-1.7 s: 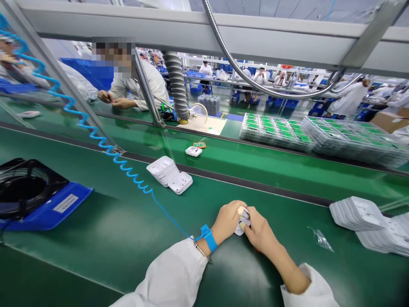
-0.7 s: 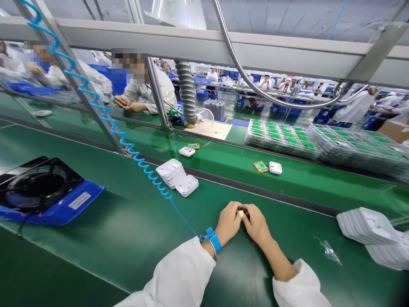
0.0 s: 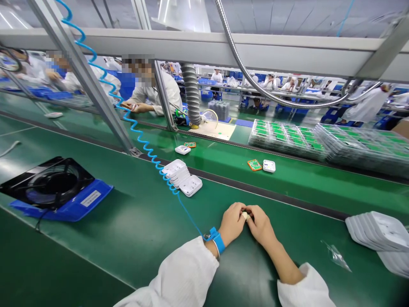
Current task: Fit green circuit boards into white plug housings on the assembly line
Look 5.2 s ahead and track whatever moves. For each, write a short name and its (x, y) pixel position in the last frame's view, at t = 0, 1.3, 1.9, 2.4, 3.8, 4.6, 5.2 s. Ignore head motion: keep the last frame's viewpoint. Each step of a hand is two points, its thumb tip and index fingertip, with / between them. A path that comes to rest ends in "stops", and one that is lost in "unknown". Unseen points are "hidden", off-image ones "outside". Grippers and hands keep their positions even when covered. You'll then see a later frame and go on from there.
white plug housing: (191, 185) (191, 185) (186, 215) (189, 212) (218, 202) (215, 199) (215, 199)
stack of white plug housings: (175, 172) (176, 170) (189, 181) (186, 180) stops
left hand: (243, 215)/(248, 212) (177, 176)/(173, 160) (194, 189)/(188, 171) (193, 219)/(188, 199) (211, 213)/(226, 205) (262, 237)/(268, 222) (254, 230)/(262, 213)

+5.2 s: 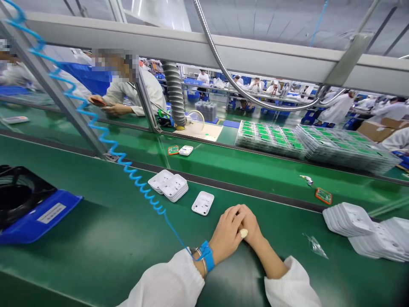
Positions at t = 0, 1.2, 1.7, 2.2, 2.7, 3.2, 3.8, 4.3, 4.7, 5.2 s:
green circuit board with orange rim: (323, 196) (323, 196) (323, 196) (281, 185) (252, 189) (227, 245) (227, 237) (222, 241) stops
left hand: (241, 231)/(248, 213) (241, 228)/(245, 212) (240, 229)/(243, 211) (239, 226)/(241, 210) (227, 208)/(227, 199) (228, 213)/(227, 214) (232, 217)/(235, 216) (231, 222)/(235, 215) (231, 224)/(234, 221) (230, 224)/(232, 223)
right hand: (234, 216)/(231, 215) (236, 214)/(233, 215) (244, 209)/(239, 207) (281, 188)/(285, 182) (257, 191)/(262, 192) (246, 207)/(243, 204) (247, 217)/(245, 217) (243, 221)/(239, 222) (242, 223)/(238, 223) (241, 223)/(237, 225)

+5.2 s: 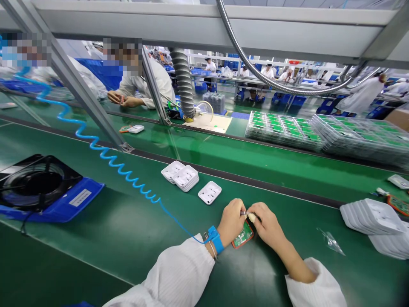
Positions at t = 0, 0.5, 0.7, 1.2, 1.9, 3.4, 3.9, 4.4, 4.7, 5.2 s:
white plug housing: (210, 193) (210, 193) (210, 193) (210, 193) (213, 193) (236, 210) stops
green circuit board with orange rim: (243, 235) (244, 233) (242, 233) (238, 233) (230, 224) hidden (262, 218) (262, 216) stops
left hand: (240, 215)/(243, 214) (243, 212)/(246, 216) (241, 212)/(246, 216) (241, 207)/(243, 210) (205, 189)/(208, 187) (233, 200)/(235, 199) (235, 201)/(240, 200) stops
right hand: (252, 215)/(248, 216) (252, 215)/(248, 218) (251, 216)/(248, 219) (246, 209)/(244, 212) (233, 197)/(237, 196) (243, 208)/(240, 205) (242, 211)/(240, 213) (243, 209)/(241, 211) (242, 209)/(240, 212) (242, 212)/(238, 214)

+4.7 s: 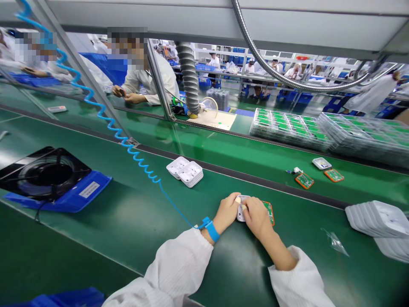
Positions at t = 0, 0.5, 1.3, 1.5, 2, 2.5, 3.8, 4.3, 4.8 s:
white plug housing: (243, 208) (243, 209) (244, 207) (246, 209) (245, 212) (324, 176) (314, 168) stops
green circuit board with orange rim: (268, 214) (271, 212) (276, 210) (274, 217) (264, 244) (303, 173) (297, 161) stops
green circuit board with orange rim: (305, 181) (305, 181) (305, 181) (305, 181) (305, 181) (305, 181) (251, 233) stops
left hand: (239, 198)/(243, 197) (238, 198)/(243, 197) (236, 197)/(241, 192) (238, 199)/(244, 193) (240, 199)/(247, 196) (242, 202)/(245, 197) (242, 203)/(240, 203) (246, 211)/(249, 210) (253, 215)/(255, 212)
right hand: (246, 207)/(244, 209) (246, 209)/(242, 211) (245, 210)/(246, 208) (246, 210)/(249, 200) (244, 214)/(244, 204) (291, 174)/(305, 167) (270, 213)/(266, 213) (272, 209)/(269, 208) (266, 213)/(259, 213)

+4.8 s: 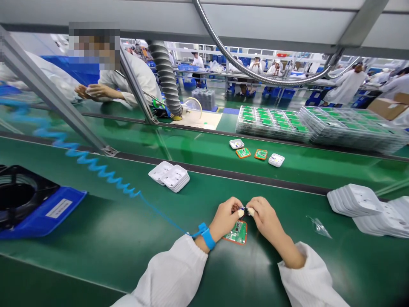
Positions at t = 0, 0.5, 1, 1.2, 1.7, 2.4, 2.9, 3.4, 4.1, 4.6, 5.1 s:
green circuit board with orange rim: (237, 232) (238, 232) (235, 231) (234, 231) (242, 244) (248, 239) (254, 229) (261, 218) (260, 219) (247, 209) hidden
white plug housing: (176, 176) (176, 176) (176, 176) (178, 175) (206, 185) (236, 216) (235, 217) (237, 215) (236, 217) (231, 212) (234, 220)
left hand: (240, 213)/(242, 210) (237, 213)/(241, 215) (218, 194)/(220, 188) (176, 172)/(176, 167) (196, 184)/(200, 177) (233, 208)/(238, 201) (232, 204)/(234, 205) (234, 204)/(237, 205) (233, 206)/(236, 205) (227, 201)/(231, 198) (233, 209)/(243, 204)
right hand: (253, 209)/(247, 210) (248, 212)/(245, 216) (253, 206)/(253, 201) (248, 207)/(253, 209) (241, 213)/(240, 212) (245, 210)/(243, 202) (239, 215)/(238, 214) (242, 212)/(239, 214) (239, 214)/(237, 218) (238, 215)/(238, 216) (241, 219)/(236, 206)

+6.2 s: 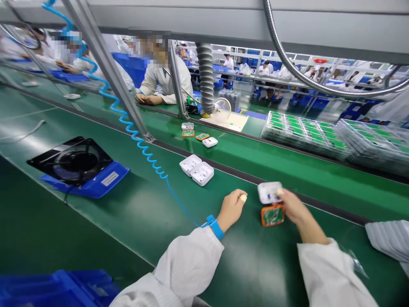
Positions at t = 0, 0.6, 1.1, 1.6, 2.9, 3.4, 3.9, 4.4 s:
green circuit board with orange rim: (273, 215) (281, 154) stops
white plug housing: (270, 193) (296, 162) stops
white plug housing: (203, 172) (203, 171) (237, 189) (236, 195) stops
left hand: (243, 196)/(247, 196) (208, 178)/(207, 173) (239, 198)/(240, 196) (261, 218)/(265, 215) (261, 223)/(266, 220) stops
right hand: (270, 192)/(267, 195) (265, 209)/(265, 200) (266, 211)/(264, 204) (262, 211)/(258, 204) stops

